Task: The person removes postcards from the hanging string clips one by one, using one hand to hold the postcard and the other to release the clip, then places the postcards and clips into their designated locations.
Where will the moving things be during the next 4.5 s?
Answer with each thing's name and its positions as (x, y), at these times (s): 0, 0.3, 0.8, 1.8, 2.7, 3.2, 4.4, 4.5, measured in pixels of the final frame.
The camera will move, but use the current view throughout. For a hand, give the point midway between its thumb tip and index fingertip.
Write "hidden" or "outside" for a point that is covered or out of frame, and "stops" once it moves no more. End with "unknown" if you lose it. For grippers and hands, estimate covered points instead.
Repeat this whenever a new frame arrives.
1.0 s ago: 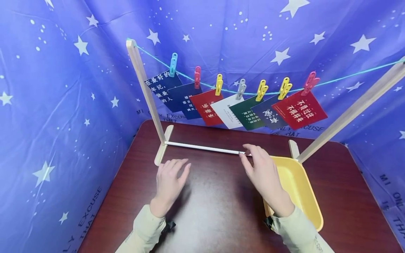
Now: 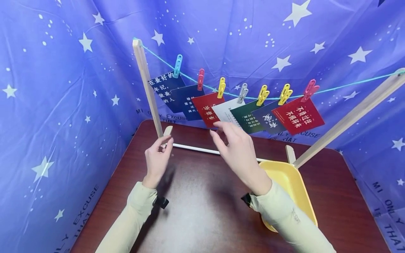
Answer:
blue postcard with large white text: (168, 90) (168, 90) (168, 90) (168, 90) (168, 91) (168, 91) (161, 94) (160, 94)
left hand: (177, 138) (175, 130) (174, 119) (171, 107) (172, 107) (171, 107) (163, 109) (162, 109)
right hand: (218, 128) (211, 116) (197, 97) (184, 59) (181, 60) (184, 61) (188, 56) (188, 55)

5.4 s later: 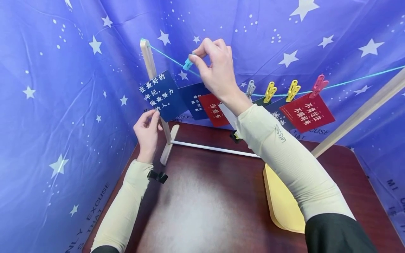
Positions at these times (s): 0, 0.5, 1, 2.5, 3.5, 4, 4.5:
blue postcard with large white text: (163, 96) (161, 98) (164, 101) (179, 111) (191, 125) (195, 130) (200, 134)
light blue clothespin: (189, 63) (196, 67) (205, 74) (224, 93) (232, 106) (234, 113) (236, 119)
left hand: (163, 111) (159, 113) (162, 116) (175, 126) (184, 138) (188, 142) (192, 146)
right hand: (198, 54) (205, 58) (214, 66) (233, 90) (239, 106) (241, 113) (244, 117)

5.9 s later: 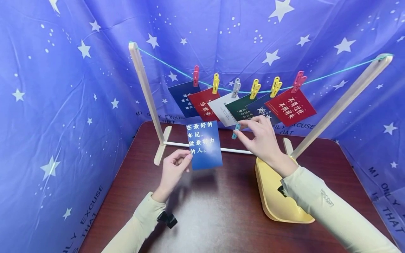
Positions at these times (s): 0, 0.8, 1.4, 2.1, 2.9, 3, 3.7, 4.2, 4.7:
blue postcard with large white text: (204, 145) (212, 154) (214, 159) (220, 168) (223, 179) (223, 180) (221, 185) (219, 187) (219, 188)
light blue clothespin: (236, 131) (246, 140) (253, 149) (259, 161) (270, 168) (270, 170) (270, 176) (268, 181) (269, 189)
left hand: (197, 156) (204, 164) (207, 168) (212, 175) (217, 184) (217, 185) (216, 188) (215, 191) (213, 193)
right hand: (242, 128) (252, 139) (259, 148) (266, 159) (276, 168) (276, 169) (275, 175) (273, 178) (272, 185)

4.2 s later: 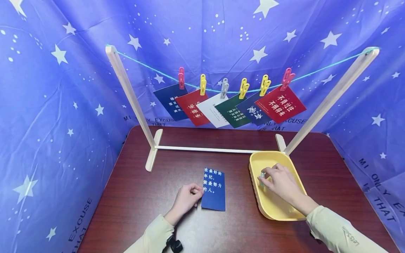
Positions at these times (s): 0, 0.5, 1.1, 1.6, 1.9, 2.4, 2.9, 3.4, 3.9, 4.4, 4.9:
light blue clothespin: (262, 180) (263, 188) (265, 197) (265, 200) stops
left hand: (209, 194) (207, 195) (206, 195) (206, 195) (205, 196) (203, 196) (203, 196) (203, 194) (205, 192) (204, 190) (203, 187)
right hand: (266, 177) (266, 184) (268, 191) (268, 193) (268, 194) (268, 195) (268, 195) (269, 192) (268, 188) (264, 178) (257, 177)

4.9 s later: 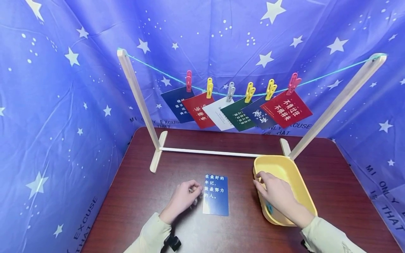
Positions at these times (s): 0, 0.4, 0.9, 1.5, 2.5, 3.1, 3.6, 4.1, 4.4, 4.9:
left hand: (207, 189) (207, 188) (203, 184) (201, 177) (195, 164) (190, 155) (186, 148) (182, 137) (180, 132) (176, 124)
right hand: (262, 181) (256, 177) (247, 171) (234, 162) (214, 155) (208, 145) (204, 134) (200, 113) (196, 98) (196, 65)

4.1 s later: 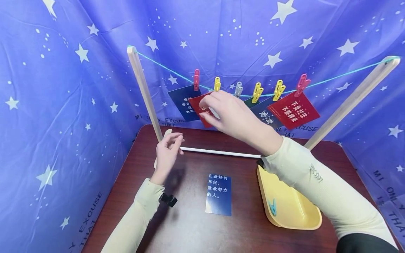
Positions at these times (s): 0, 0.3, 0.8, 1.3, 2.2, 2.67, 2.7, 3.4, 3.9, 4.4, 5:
left hand: (188, 136) (185, 131) (182, 122) (183, 115) (185, 111) (184, 113) (184, 113) (183, 114) (182, 112) stops
right hand: (207, 112) (204, 96) (204, 64) (201, 66) (199, 77) (201, 75) (201, 75) (201, 75) (202, 74) (203, 73) (204, 70)

